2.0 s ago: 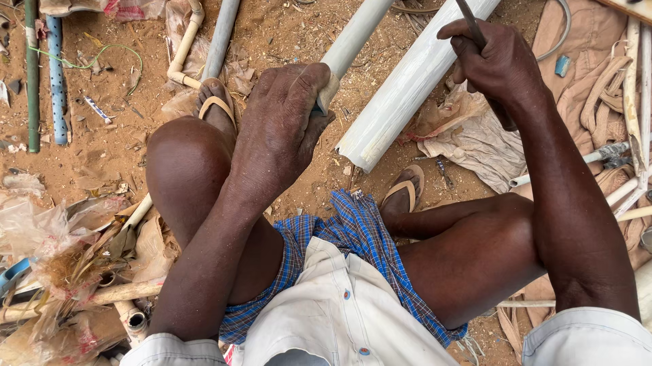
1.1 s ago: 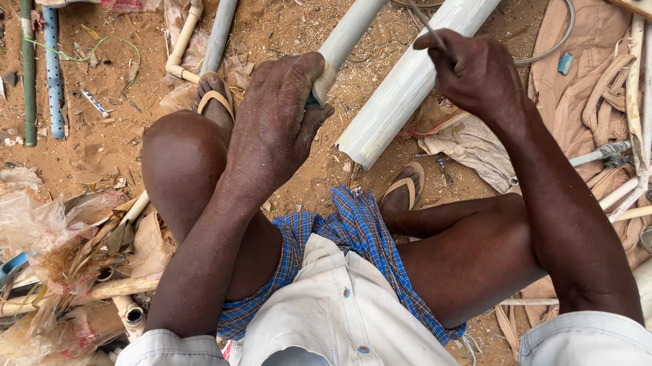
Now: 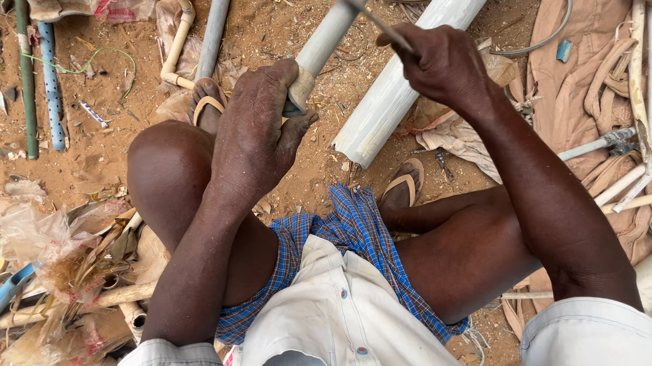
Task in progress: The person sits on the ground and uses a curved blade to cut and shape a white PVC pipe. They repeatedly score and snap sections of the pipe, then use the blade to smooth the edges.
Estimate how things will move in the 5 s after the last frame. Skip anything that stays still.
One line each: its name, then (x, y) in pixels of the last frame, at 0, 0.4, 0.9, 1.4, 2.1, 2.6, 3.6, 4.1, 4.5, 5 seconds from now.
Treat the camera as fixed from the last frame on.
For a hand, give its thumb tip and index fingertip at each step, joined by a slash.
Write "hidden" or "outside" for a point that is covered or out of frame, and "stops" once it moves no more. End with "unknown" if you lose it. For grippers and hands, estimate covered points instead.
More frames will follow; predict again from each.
grey-white PVC pipe with cream end fitting: (321, 46) (319, 41) (287, 40) (258, 37) (231, 46) (225, 49) (262, 64) (320, 81) (331, 81) (320, 81)
curved sickle blade with dark handle: (399, 41) (453, 17) (471, 16) (394, 47) (383, 47) (438, 25) (419, 59) (391, 85) (453, 35) (452, 46)
left hand: (318, 117)/(298, 65) (319, 113)/(292, 65) (293, 96)/(243, 48) (274, 94)/(207, 46) (257, 91)/(174, 53) (256, 96)/(173, 57) (285, 113)/(232, 86) (316, 160)/(292, 133) (317, 174)/(307, 147) (323, 153)/(294, 127)
right hand: (400, 43)/(390, 38) (438, 25)/(427, 16) (449, 9)/(442, 7) (387, 55)/(377, 46) (390, 54)/(380, 47) (427, 33)/(415, 31) (403, 79)/(386, 72) (421, 118)/(403, 106) (452, 60)/(438, 54) (438, 56)/(426, 49)

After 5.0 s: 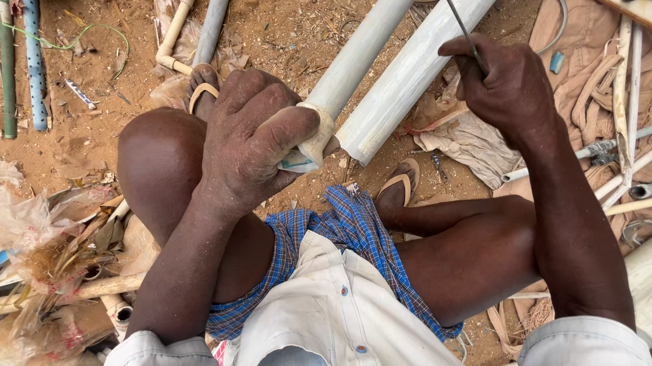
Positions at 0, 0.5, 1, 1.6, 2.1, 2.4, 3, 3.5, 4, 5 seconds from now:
grey-white PVC pipe with cream end fitting: (346, 71) (321, 60) (298, 62) (301, 60) (302, 61) (300, 64) (301, 64) (296, 63) (297, 62) (281, 53)
curved sickle blade with dark handle: (472, 46) (435, 52) (364, 91) (413, 81) (391, 86) (435, 57) (409, 74) (375, 84) (492, 35) (403, 49)
left hand: (341, 147)/(317, 118) (331, 123)/(285, 97) (327, 117)/(273, 70) (328, 118)/(278, 78) (330, 121)/(272, 79) (334, 122)/(273, 80) (333, 117)/(271, 77) (327, 128)/(256, 79) (321, 122)/(252, 81) (307, 110)/(228, 58)
right hand: (456, 55)/(444, 47) (424, 65)/(414, 59) (388, 116)/(374, 101) (397, 101)/(389, 90) (390, 113)/(380, 98) (415, 71)/(405, 55) (409, 91)/(398, 82) (390, 108)/(374, 95) (476, 15)/(466, 21) (395, 61)/(386, 50)

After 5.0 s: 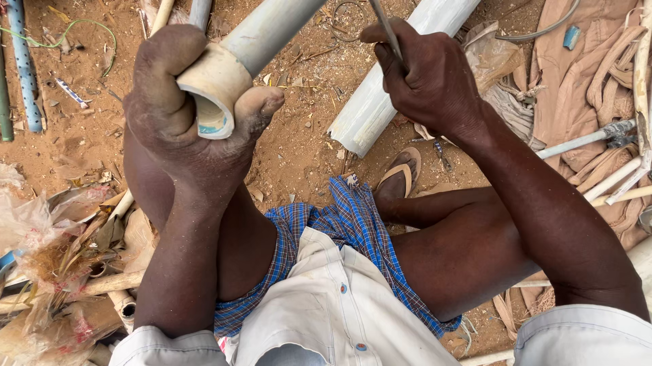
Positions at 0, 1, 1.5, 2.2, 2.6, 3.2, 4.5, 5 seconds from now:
grey-white PVC pipe with cream end fitting: (253, 43) (260, 37) (260, 38) (257, 39) (263, 45) (264, 41) outside outside
curved sickle blade with dark handle: (389, 35) (417, 15) (456, 21) (466, 31) (460, 28) (460, 26) outside outside
left hand: (284, 102)/(199, 50) (283, 105)/(223, 28) (283, 108)/(218, 23) (280, 102)/(218, 27) (290, 94)/(234, 36) (290, 86)/(239, 38) (303, 83)/(259, 24) (332, 109)/(335, 28)
right hand: (381, 48)/(372, 37) (407, 27)/(398, 15) (437, 21)/(424, 11) (445, 19)/(435, 11) (437, 26)/(428, 16) (438, 23)/(430, 14) (466, 11)/outside (481, 23)/(475, 11)

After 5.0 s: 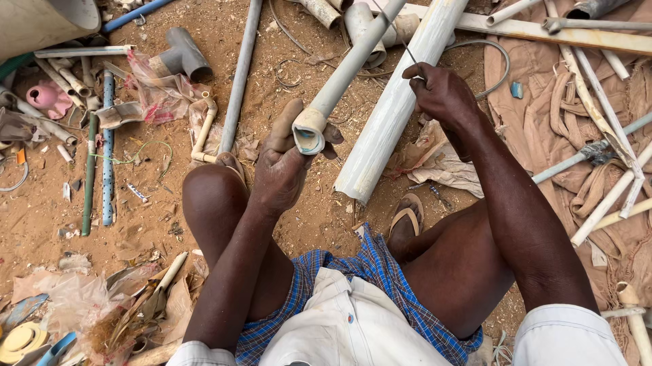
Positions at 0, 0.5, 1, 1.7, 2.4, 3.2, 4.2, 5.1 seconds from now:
grey-white PVC pipe with cream end fitting: (348, 66) (347, 67) (334, 67) (370, 67) (366, 78) (365, 75) (353, 104) (345, 103)
curved sickle blade with dark handle: (410, 53) (423, 48) (419, 47) (390, 97) (361, 129) (342, 119) (342, 113) (345, 105)
left hand: (302, 145)/(298, 95) (271, 120)/(306, 103) (272, 117)/(304, 103) (340, 113)/(373, 96) (333, 116)/(360, 95) (337, 117)/(352, 97) (329, 115)/(349, 92) (313, 113)/(353, 98)
right hand: (413, 83)/(408, 77) (424, 80)/(416, 75) (422, 86)/(412, 77) (396, 152)/(391, 139) (392, 164)/(390, 143) (380, 146)/(380, 114) (382, 145)/(382, 117) (379, 134)/(378, 108)

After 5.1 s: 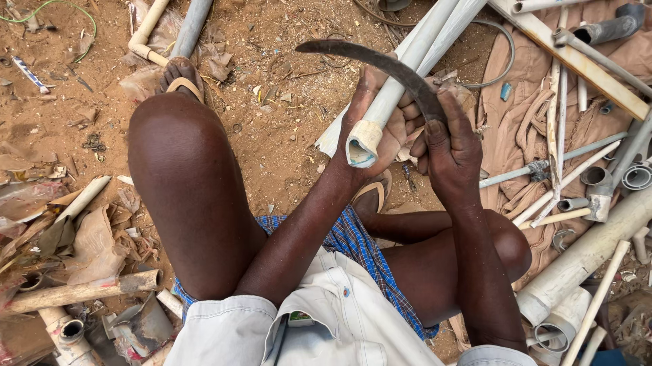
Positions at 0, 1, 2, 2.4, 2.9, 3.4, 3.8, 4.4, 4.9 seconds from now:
grey-white PVC pipe with cream end fitting: (405, 71) (407, 79) (415, 88) (418, 96) (417, 95) (414, 96) (412, 97) (412, 102) (405, 105)
curved sickle blade with dark handle: (401, 73) (365, 111) (387, 92) (387, 93) (382, 94) (367, 110) (375, 91) (359, 114) (350, 125)
left hand: (365, 70)/(411, 67) (371, 85)/(397, 69) (398, 95)/(409, 83) (410, 98)/(415, 85) (407, 97)/(415, 92) (403, 92)/(413, 87) (397, 94)/(407, 91) (398, 93)/(408, 90) (399, 90)/(415, 87)
right hand: (430, 124)/(438, 93) (408, 147)/(408, 116) (425, 131)/(425, 103) (425, 132)/(424, 104) (421, 135)/(423, 103) (409, 146)/(410, 115) (413, 134)/(419, 103) (403, 152)/(406, 121) (394, 160)/(395, 132)

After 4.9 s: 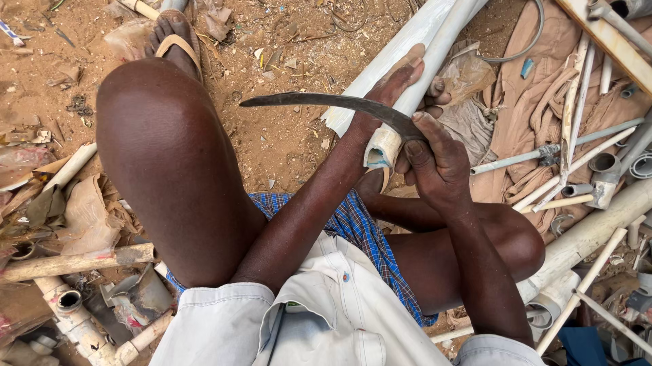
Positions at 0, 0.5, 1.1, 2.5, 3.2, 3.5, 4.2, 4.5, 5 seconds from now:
grey-white PVC pipe with cream end fitting: (421, 81) (425, 78) (433, 86) (430, 89) (426, 95) (420, 96) (417, 100) (426, 113) (428, 112)
curved sickle blade with dark handle: (362, 105) (365, 102) (401, 75) (380, 107) (369, 133) (367, 139) (365, 150) (389, 115) (389, 103)
left hand: (417, 64)/(433, 60) (422, 64)/(439, 71) (433, 77)/(435, 62) (426, 75)/(428, 62) (424, 80)/(424, 61) (419, 74)/(426, 67) (423, 80)/(420, 54) (442, 89)/(444, 65) (441, 90)/(445, 68)
right hand: (408, 148)/(412, 116) (413, 145)/(419, 112) (438, 125)/(445, 94) (426, 158)/(439, 120) (385, 177)/(403, 143) (385, 175)/(401, 148) (388, 183)/(395, 155) (428, 153)/(425, 136) (431, 145)/(432, 125)

